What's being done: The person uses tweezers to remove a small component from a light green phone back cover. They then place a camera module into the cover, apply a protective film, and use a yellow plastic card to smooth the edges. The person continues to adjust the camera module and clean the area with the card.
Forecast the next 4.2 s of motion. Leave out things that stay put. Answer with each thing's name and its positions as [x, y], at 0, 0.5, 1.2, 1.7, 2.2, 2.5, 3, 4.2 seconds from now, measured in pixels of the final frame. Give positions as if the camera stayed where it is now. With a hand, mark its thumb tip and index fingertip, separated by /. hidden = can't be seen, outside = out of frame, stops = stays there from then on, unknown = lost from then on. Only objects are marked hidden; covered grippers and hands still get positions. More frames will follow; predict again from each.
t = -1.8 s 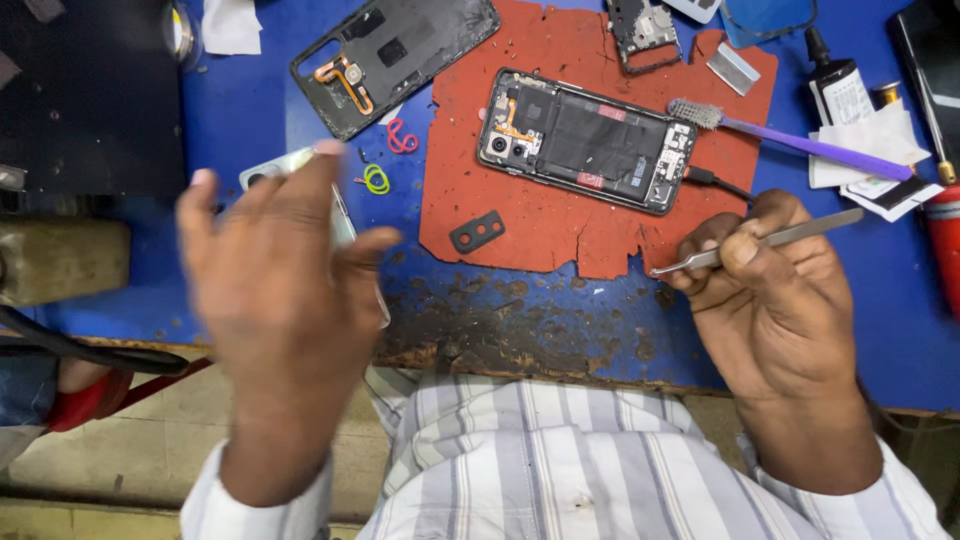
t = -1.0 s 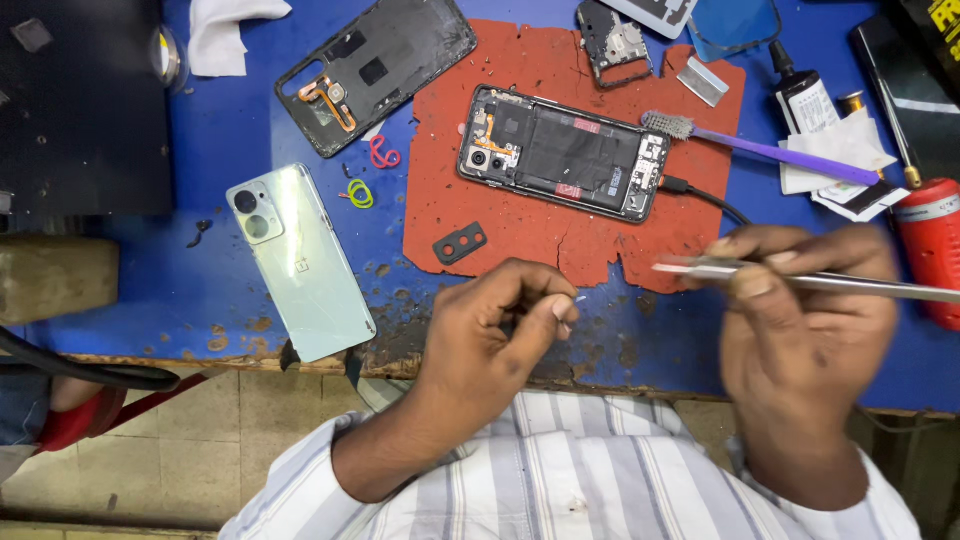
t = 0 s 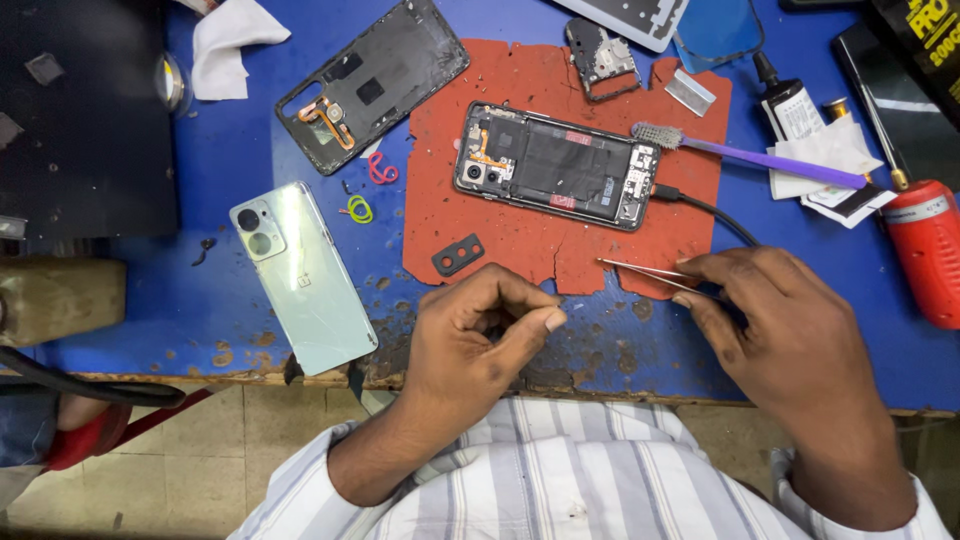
metal tweezers: [667, 278] [645, 271] [630, 294] [616, 314] stops
light green back cover with grey and black inner side: [630, 15] [630, 15] [630, 15] [630, 15] [630, 15] [630, 15] outside [523, 234]
blue protective film: [717, 29] [717, 29] [717, 29] [717, 29] [717, 29] [717, 29] [717, 29] [573, 173]
tiny round flash lens: [562, 303] [558, 295] [555, 290] [548, 294] [574, 268] hidden hidden hidden
left hand: [554, 315]/[544, 312] [537, 303]/[549, 298] [530, 295]/[553, 290] [530, 301]/[548, 289] [518, 313]/[543, 273] [501, 306]/[518, 278] [495, 303]/[509, 280] [506, 316]/[443, 183]
right hand: [678, 302]/[692, 265] [667, 288]/[681, 262] [581, 302]/[568, 273] [569, 297]/[560, 273] [587, 275]/[596, 262] outside outside [560, 201]/[558, 198]

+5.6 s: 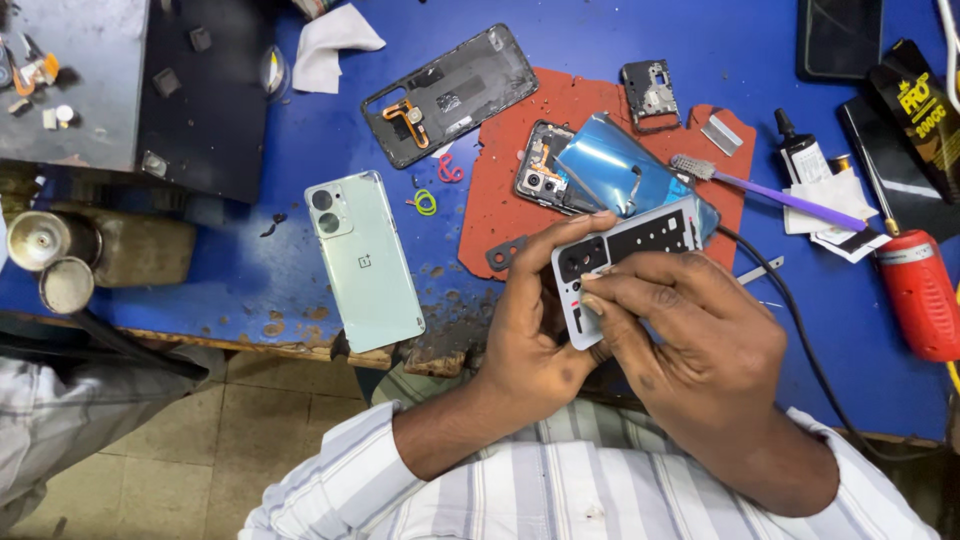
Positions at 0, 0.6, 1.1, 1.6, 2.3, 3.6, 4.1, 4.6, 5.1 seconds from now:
light green back cover with grey and black inner side: [627, 267] [613, 265] [611, 267] [609, 269] [609, 282] [635, 284] [629, 288] [590, 279] [582, 303]
tiny round flash lens: [586, 287] [589, 283] [575, 280] [561, 278] hidden hidden hidden [566, 260] [569, 265]
left hand: [628, 326]/[583, 232] [619, 348]/[575, 229] [615, 347]/[578, 229] [606, 357]/[575, 224] [588, 362]/[585, 224] [611, 297]/[603, 191] [598, 299]/[585, 205] [545, 326]/[570, 200] [534, 323]/[583, 227]
right hand: [595, 303]/[601, 276] [624, 306]/[602, 274] [606, 314]/[576, 279] [641, 299]/[622, 266] [580, 376]/[573, 281] [711, 281]/[611, 251] [691, 297]/[613, 251] [583, 333]/[590, 255] [589, 284]/[598, 260]

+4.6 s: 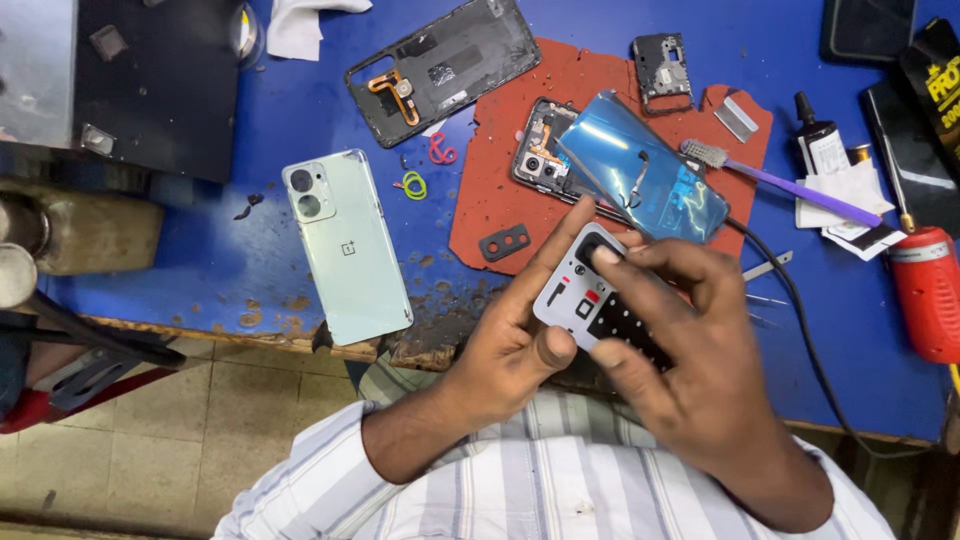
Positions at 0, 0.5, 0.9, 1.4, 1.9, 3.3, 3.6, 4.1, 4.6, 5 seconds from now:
light green back cover with grey and black inner side: [615, 309] [612, 339] [599, 370] [593, 356] [594, 359] [612, 341] [622, 325] [631, 321] [627, 320] [626, 328]
tiny round flash lens: [579, 270] [582, 275] [584, 278] [587, 283] hidden [587, 280] hidden hidden hidden [586, 292]
left hand: [558, 348]/[583, 201] [544, 342]/[594, 229] [537, 323]/[610, 251] [515, 294]/[611, 239] [527, 297]/[614, 245] [535, 334]/[607, 222] [566, 364]/[605, 223] [570, 374]/[605, 226] [568, 373]/[603, 228] [556, 363]/[602, 227]
right hand: [592, 344]/[603, 263] [600, 292]/[613, 268] [614, 313]/[626, 291] [633, 301]/[652, 273] [599, 288]/[614, 270] [644, 301]/[634, 286] [627, 314]/[615, 297] [622, 327]/[605, 299] [608, 334]/[592, 299] [678, 307]/[713, 296]

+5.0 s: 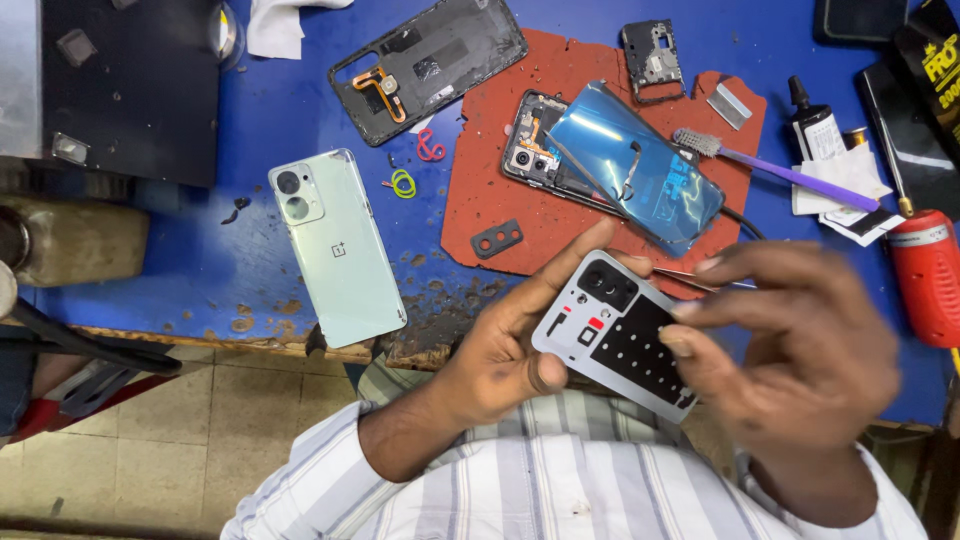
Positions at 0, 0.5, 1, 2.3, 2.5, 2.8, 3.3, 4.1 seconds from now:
light green back cover with grey and black inner side: [621, 334] [620, 331] [557, 317] [550, 311] [552, 314] [561, 301] [608, 308] [622, 314]
blue protective film: [636, 166] [636, 166] [636, 166] [634, 189] [636, 189] stops
tiny round flash lens: [581, 299] [572, 288] [506, 268] [509, 261] [508, 263] [509, 263] [547, 288] hidden
tiny round flash lens: hidden hidden hidden hidden hidden [617, 166] [660, 269] [654, 291]
left hand: [549, 374]/[597, 229] [541, 357]/[588, 221] [461, 329]/[525, 207] [461, 319]/[535, 208] [463, 322]/[532, 206] [480, 332]/[527, 202] [563, 365]/[551, 225] [554, 299]/[549, 282]
right hand: [674, 310]/[710, 300] [692, 276]/[717, 267] [703, 101]/[706, 88] [563, 120]/[553, 99] [566, 102]/[564, 84] [632, 164]/[629, 161] [676, 274]/[667, 266] [668, 297]/[676, 282]

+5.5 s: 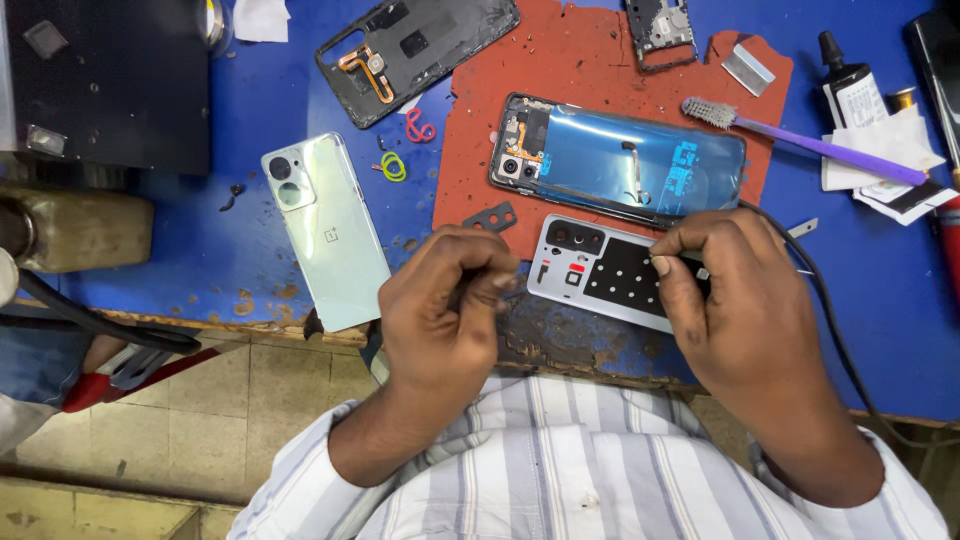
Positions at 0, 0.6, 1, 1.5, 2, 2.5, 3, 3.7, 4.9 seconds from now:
tiny round flash lens: [653, 256] [602, 287] [587, 288] [581, 282] [583, 291] [601, 298] [593, 298] [581, 314] [611, 276]
left hand: [501, 267]/[505, 260] [563, 282]/[567, 246] [569, 286]/[571, 244] [557, 289]/[558, 235] [549, 301]/[555, 228] [579, 306]/[583, 289] [577, 307]/[582, 284] [566, 315]/[561, 299] [517, 311]/[518, 216]
right hand: [660, 258]/[677, 251] [609, 290]/[622, 280] [591, 291]/[610, 278] [590, 287]/[604, 278] [594, 292]/[607, 281] [630, 292]/[611, 294] [618, 293]/[598, 298] [596, 324]/[601, 308] [621, 273]/[633, 270]

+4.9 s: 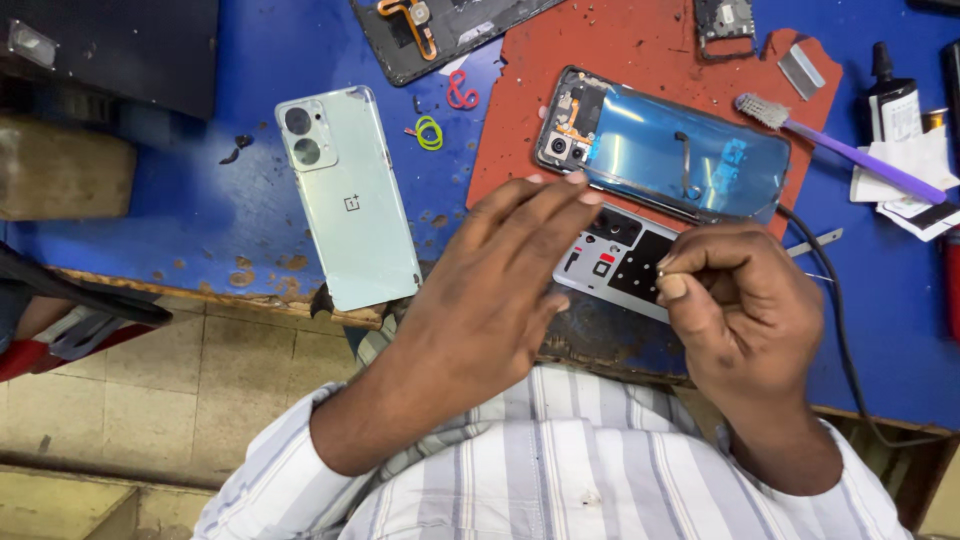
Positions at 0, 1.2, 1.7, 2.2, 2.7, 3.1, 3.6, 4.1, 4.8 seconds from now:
light green back cover with grey and black inner side: [642, 264] [680, 299] [684, 299] [688, 296] [687, 297] [695, 303] [695, 299] [675, 301] [656, 310]
tiny round flash lens: [660, 273] [694, 296] [662, 316] hidden hidden hidden hidden hidden hidden
left hand: [563, 303]/[590, 201] [656, 418]/[634, 278] [661, 424]/[641, 297] [665, 422]/[647, 300] [666, 415]/[639, 286] [706, 446]/[653, 276] [715, 314]/[747, 225] [691, 296]/[702, 204] [668, 295]/[679, 194]
right hand: [673, 271]/[683, 268] [712, 304]/[718, 287] [673, 329]/[693, 312] [678, 337]/[684, 312] [651, 401]/[683, 308] [657, 342]/[719, 307] [765, 277]/[735, 233] [748, 260]/[698, 220] [827, 208]/[710, 222]

